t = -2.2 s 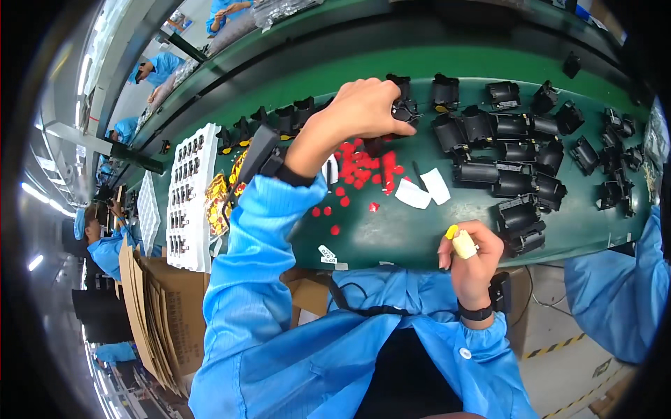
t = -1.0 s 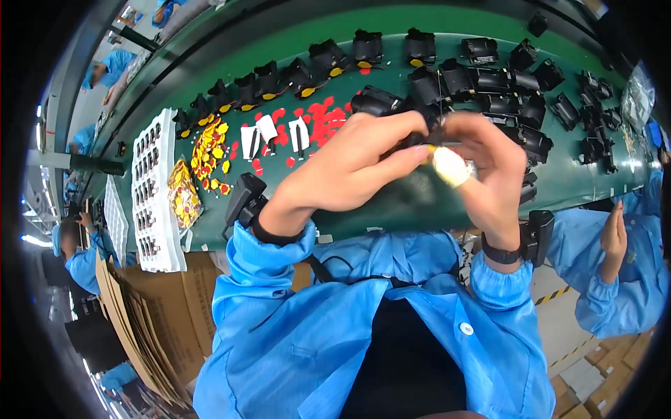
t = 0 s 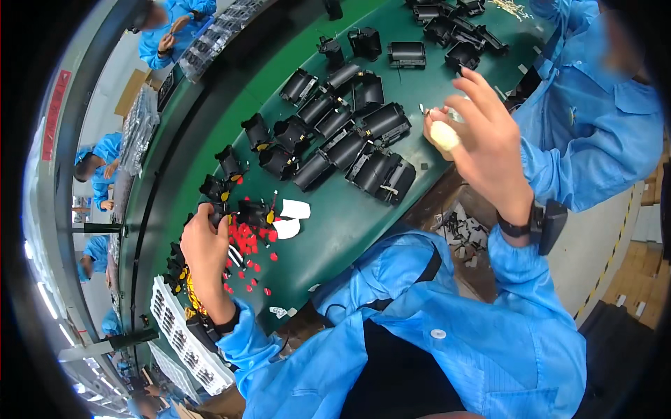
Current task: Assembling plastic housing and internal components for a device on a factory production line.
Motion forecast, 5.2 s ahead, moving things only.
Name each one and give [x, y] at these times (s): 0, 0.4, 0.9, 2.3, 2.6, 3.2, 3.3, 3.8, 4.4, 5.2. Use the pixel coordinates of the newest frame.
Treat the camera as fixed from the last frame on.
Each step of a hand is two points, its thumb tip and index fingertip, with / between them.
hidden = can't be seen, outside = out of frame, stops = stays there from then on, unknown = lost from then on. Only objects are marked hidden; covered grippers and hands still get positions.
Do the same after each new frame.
black plastic housing: [462, 57] [462, 57] [462, 57] [462, 57] [462, 57] [462, 57] [462, 57] [462, 57] [456, 95] [408, 109]
cream lever with spring: hidden hidden hidden [454, 100] [450, 84] [433, 90] [435, 90] [441, 109] [506, 140] [413, 75]
small red disc: hidden [319, 180] [409, 145] [398, 101] stops
left hand: [223, 220]/[211, 212] [327, 195]/[323, 187] [409, 156]/[410, 164] [327, 12]/[332, 11] [305, 16]/[287, 16] [367, 28]/[349, 14] [369, 25]/[350, 10] [447, 29]/[444, 28] [459, 111]/[452, 102] [379, 110]/[396, 91]
right hand: [450, 120]/[458, 103] [449, 109]/[447, 98] [437, 158]/[427, 148] [472, 86]/[465, 89] [466, 87]/[459, 92] [447, 97]/[445, 98] [449, 98]/[447, 100] [460, 122]/[454, 121] [511, 150]/[505, 140] [430, 87]/[425, 80]

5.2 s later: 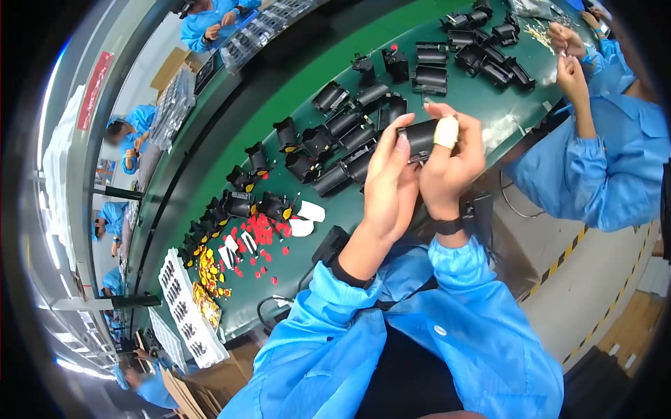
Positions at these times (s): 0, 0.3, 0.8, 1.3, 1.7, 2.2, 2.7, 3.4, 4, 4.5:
black plastic housing: [421, 140] [341, 128] [362, 88] [378, 106] [380, 109] [379, 104] [379, 104] [387, 107] [388, 108] [404, 109]
cream lever with spring: [433, 106] [475, 96] [474, 99] [426, 126] [408, 130] [400, 123] [386, 118] [386, 116] [380, 120] hidden
left hand: [397, 137]/[416, 119] [295, 134]/[327, 112] [327, 84]/[357, 71] [375, 130]/[378, 84] [379, 145]/[385, 90] [384, 143]/[379, 88] [386, 136]/[376, 84] [396, 138]/[385, 91] [394, 133]/[385, 88] [405, 134]/[398, 94]
right hand: [448, 119]/[444, 112] [488, 110]/[477, 105] [485, 111]/[475, 109] [449, 126]/[441, 132] [432, 124]/[426, 135] [420, 126]/[411, 133] [408, 124]/[397, 131] [404, 120]/[402, 135] [404, 126]/[398, 137] [421, 114]/[418, 92]

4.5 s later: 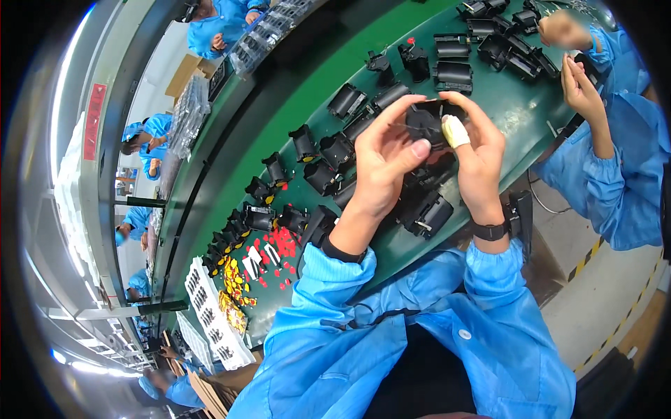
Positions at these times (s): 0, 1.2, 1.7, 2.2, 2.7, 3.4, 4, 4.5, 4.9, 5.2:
black plastic housing: [429, 120] [425, 129] [424, 140] [432, 143] [433, 133] [420, 84] [382, 61] [391, 71] [394, 71] [395, 61]
cream lever with spring: hidden hidden [419, 140] [430, 138] [435, 121] [420, 74] hidden hidden hidden [399, 49]
left hand: [431, 148]/[422, 99] [404, 131]/[399, 122] [405, 140]/[395, 133] [410, 136]/[404, 122] [427, 131]/[429, 122] [403, 78]/[410, 67] [376, 49]/[377, 41] [385, 59]/[377, 50] [382, 54]/[385, 43] [383, 49]/[388, 43]
right hand: [448, 121]/[443, 96] [426, 127]/[410, 125] [449, 142]/[427, 122] [442, 133]/[426, 121] [431, 125]/[419, 113] [422, 73]/[406, 70] [379, 49]/[367, 50] [388, 64]/[377, 66] [391, 62]/[383, 64] [393, 51]/[382, 50]

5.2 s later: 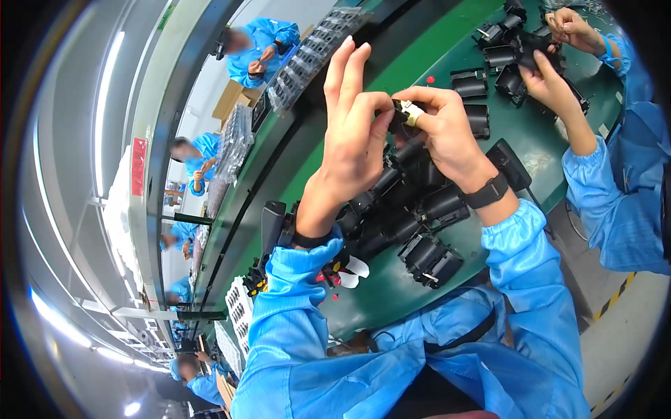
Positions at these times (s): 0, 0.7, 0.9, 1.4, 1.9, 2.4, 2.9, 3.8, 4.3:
black plastic housing: [404, 116] [413, 104] [417, 102] [419, 95] [417, 97] [422, 94] [422, 98] [410, 111] [422, 95]
left hand: [386, 110]/[388, 105] [391, 109]/[386, 101] [391, 108]/[388, 109] [405, 94]/[400, 98] [401, 83]/[403, 79] [412, 83]/[410, 77] [411, 86]/[413, 79] [399, 94]/[401, 87] [405, 88]/[402, 84]
right hand: [401, 107]/[390, 106] [412, 96]/[411, 89] [418, 93]/[418, 84] [424, 87]/[420, 79] [420, 89]/[406, 85] [424, 85]/[413, 82] [423, 85]/[413, 85] [413, 101]/[398, 106] [426, 85]/[423, 83]

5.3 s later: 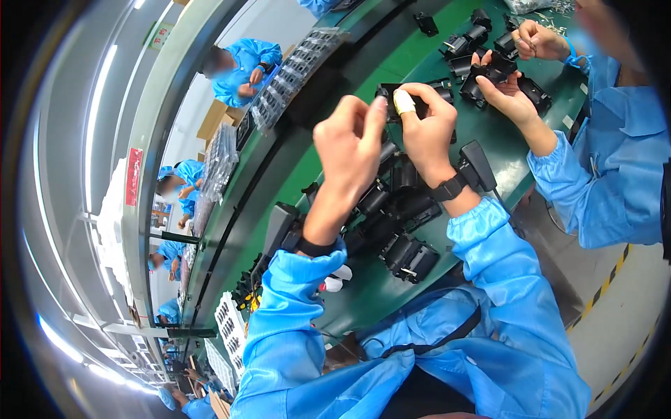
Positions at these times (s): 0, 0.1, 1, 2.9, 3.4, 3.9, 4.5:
black plastic housing: hidden hidden hidden [302, 268] [295, 274] [297, 287] [289, 286]
black plastic housing: [393, 103] [394, 104] [409, 83] hidden hidden hidden [487, 127]
black plastic housing: hidden hidden hidden [330, 247] [313, 252] stops
left hand: [380, 102]/[369, 120] [383, 108]/[375, 123] [328, 100]/[362, 115] [295, 279]/[294, 286] [285, 283]/[292, 288] [287, 284]/[289, 286] [363, 302]/[363, 309]
right hand: [399, 96]/[400, 91] [400, 97]/[402, 92] [419, 86]/[412, 87] [324, 247]/[323, 238] [315, 255]/[306, 249] [374, 298]/[370, 290] [482, 174]/[485, 172]

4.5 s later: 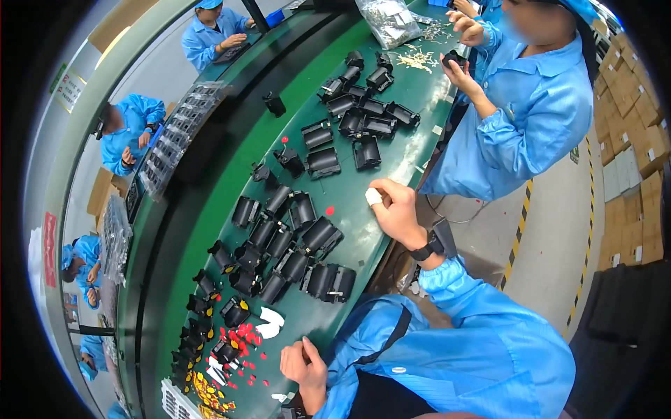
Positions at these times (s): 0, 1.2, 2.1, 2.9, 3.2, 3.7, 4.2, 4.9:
left hand: [302, 342]/[305, 348] [309, 343]/[312, 351] [270, 364]/[265, 357] [394, 119]/[385, 123] [435, 74]/[427, 78] [428, 46]/[427, 57] [433, 55]/[434, 56] [436, 48]/[434, 46]
right hand: [371, 193]/[373, 190] [400, 173]/[400, 166] [391, 166]/[392, 164] [388, 172]/[390, 166] stops

